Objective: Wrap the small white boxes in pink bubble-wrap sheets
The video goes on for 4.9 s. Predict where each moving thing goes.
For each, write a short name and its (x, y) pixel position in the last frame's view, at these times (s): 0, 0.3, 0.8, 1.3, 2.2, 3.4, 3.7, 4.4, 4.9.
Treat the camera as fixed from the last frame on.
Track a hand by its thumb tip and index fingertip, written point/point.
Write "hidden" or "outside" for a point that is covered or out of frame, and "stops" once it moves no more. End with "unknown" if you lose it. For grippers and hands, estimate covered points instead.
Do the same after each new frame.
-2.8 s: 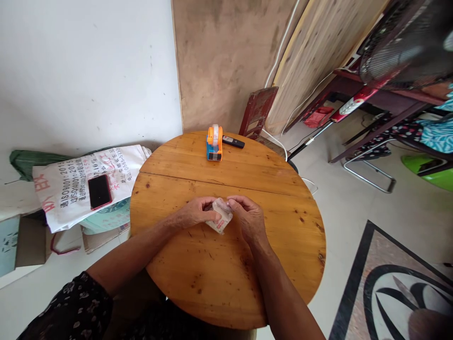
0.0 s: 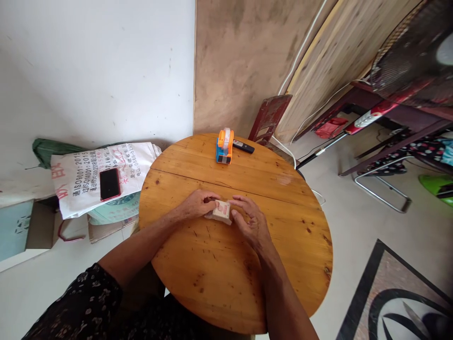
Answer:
small white box with red logo: (222, 211) (222, 210) (223, 210) (222, 211) (224, 216) (228, 218) (225, 220) (219, 229) (218, 222)
pink bubble-wrap sheet: (220, 212) (220, 212) (219, 212) (217, 210) (221, 214) (229, 216) (237, 211) (225, 217) (231, 208)
left hand: (218, 204)/(222, 203) (218, 204)/(222, 203) (218, 200)/(220, 197) (214, 196)/(215, 194) (219, 209)/(220, 199) (225, 227)/(231, 194) (231, 235)/(233, 194) (224, 212)/(231, 199) (219, 196)/(218, 187)
right hand: (234, 211)/(228, 203) (223, 223)/(226, 195) (223, 220)/(226, 197) (227, 215)/(224, 206) (234, 207)/(229, 209) (234, 206)/(231, 205) (256, 197)/(253, 199) (237, 204)/(240, 204) (250, 199)/(248, 198)

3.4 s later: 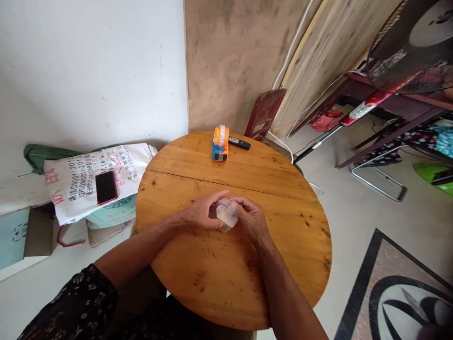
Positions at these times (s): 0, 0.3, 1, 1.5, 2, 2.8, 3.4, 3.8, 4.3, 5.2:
small white box with red logo: (226, 216) (223, 218) (217, 227) (216, 220) (218, 213) (222, 214) (222, 214) (222, 214) (229, 212) (282, 219)
pink bubble-wrap sheet: (226, 213) (235, 208) (225, 215) (230, 206) (231, 202) (224, 199) (223, 218) (217, 220) (222, 219) (213, 208)
left hand: (224, 225)/(228, 191) (229, 233)/(230, 191) (221, 210)/(228, 197) (216, 194)/(215, 185) (205, 194)/(204, 197) (199, 182)/(199, 178) (207, 185)/(211, 196) (210, 211)/(202, 214) (222, 227)/(231, 196) unknown
right hand: (231, 203)/(228, 203) (253, 194)/(251, 195) (234, 201)/(238, 201) (247, 195)/(245, 195) (252, 192)/(251, 199) (239, 203)/(231, 195) (231, 239)/(224, 249) (230, 219)/(233, 220) (233, 222)/(226, 205) (215, 207)/(210, 197)

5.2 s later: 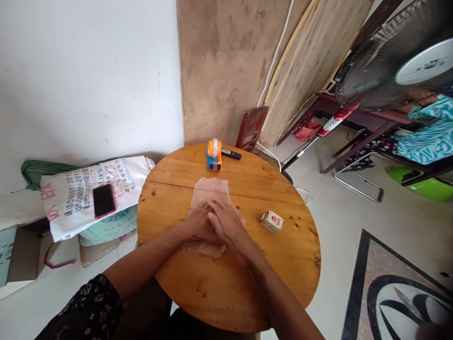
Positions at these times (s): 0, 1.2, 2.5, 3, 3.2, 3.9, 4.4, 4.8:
small white box with red logo: (272, 222) (272, 222) (271, 220) (220, 214) stops
pink bubble-wrap sheet: (210, 213) (213, 215) (218, 216) (218, 216) (218, 216) (218, 216) (219, 214) (221, 201)
right hand: (212, 214)/(207, 205) (229, 199)/(233, 191) (269, 225)/(271, 216) (222, 221)/(217, 205) (218, 223)/(216, 204) (218, 223)/(217, 204) (223, 220)/(220, 204) (227, 221)/(228, 214)

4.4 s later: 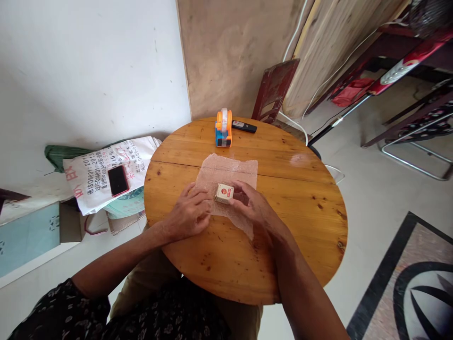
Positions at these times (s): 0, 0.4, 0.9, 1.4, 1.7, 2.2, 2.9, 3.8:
pink bubble-wrap sheet: (226, 194) (230, 179) (228, 179) (232, 185) (228, 184) (225, 178) (223, 178) (233, 181)
left hand: (207, 211)/(209, 213) (213, 188)/(212, 190) (221, 192)/(218, 189) (220, 194)/(219, 192) (219, 193)/(219, 193) (220, 192)/(222, 189) (201, 187)/(203, 178) (213, 189)/(211, 188)
right hand: (232, 199)/(229, 183) (236, 201)/(238, 193) (236, 193)/(239, 196) (235, 198)/(240, 203) (237, 196)/(241, 199) (229, 200)/(223, 197) (220, 201)/(216, 192) (219, 199)/(215, 192)

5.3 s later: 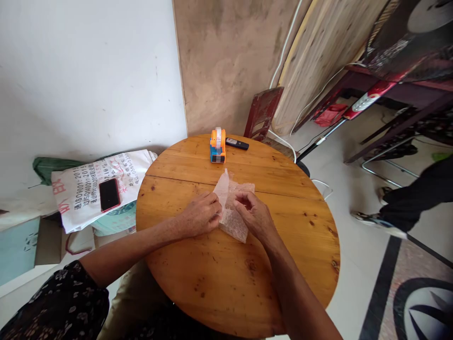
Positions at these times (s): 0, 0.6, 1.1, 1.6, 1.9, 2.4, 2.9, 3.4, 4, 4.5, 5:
pink bubble-wrap sheet: (233, 205) (230, 208) (232, 205) (232, 203) (227, 202) (222, 199) (220, 198) (222, 202) stops
left hand: (217, 214)/(218, 214) (217, 214)/(220, 215) (217, 215)/(219, 216) (217, 215)/(220, 216) (218, 215)/(221, 217) (219, 219)/(224, 216) stops
right hand: (235, 201)/(234, 197) (234, 190)/(235, 178) (241, 220)/(251, 210) (234, 216)/(243, 203) (226, 208)/(236, 198) (229, 213)/(235, 201) (226, 228)/(230, 203) (233, 217)/(233, 197) (225, 183)/(229, 174) (228, 171)/(231, 175) (233, 177)/(234, 178)

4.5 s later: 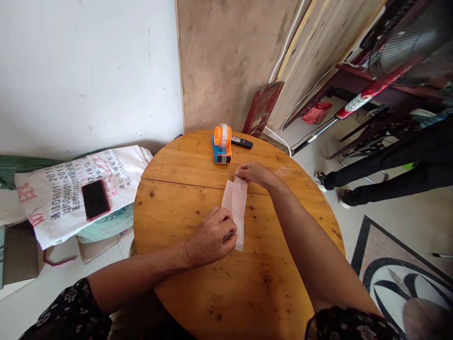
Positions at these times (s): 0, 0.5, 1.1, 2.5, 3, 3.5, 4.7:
pink bubble-wrap sheet: (235, 212) (235, 212) (235, 212) (234, 231) (233, 237) (232, 239) (236, 221)
left hand: (233, 231)/(235, 234) (233, 232)/(235, 235) (231, 233)/(241, 227) (227, 228)/(222, 212) (222, 238)/(230, 221) (226, 242)/(235, 227) (238, 218)/(236, 220)
right hand: (234, 173)/(238, 177) (243, 182)/(242, 182) (234, 189)/(236, 179) (240, 241)/(242, 218) (237, 250)/(244, 229) (236, 255)/(238, 235) (240, 226)/(246, 192)

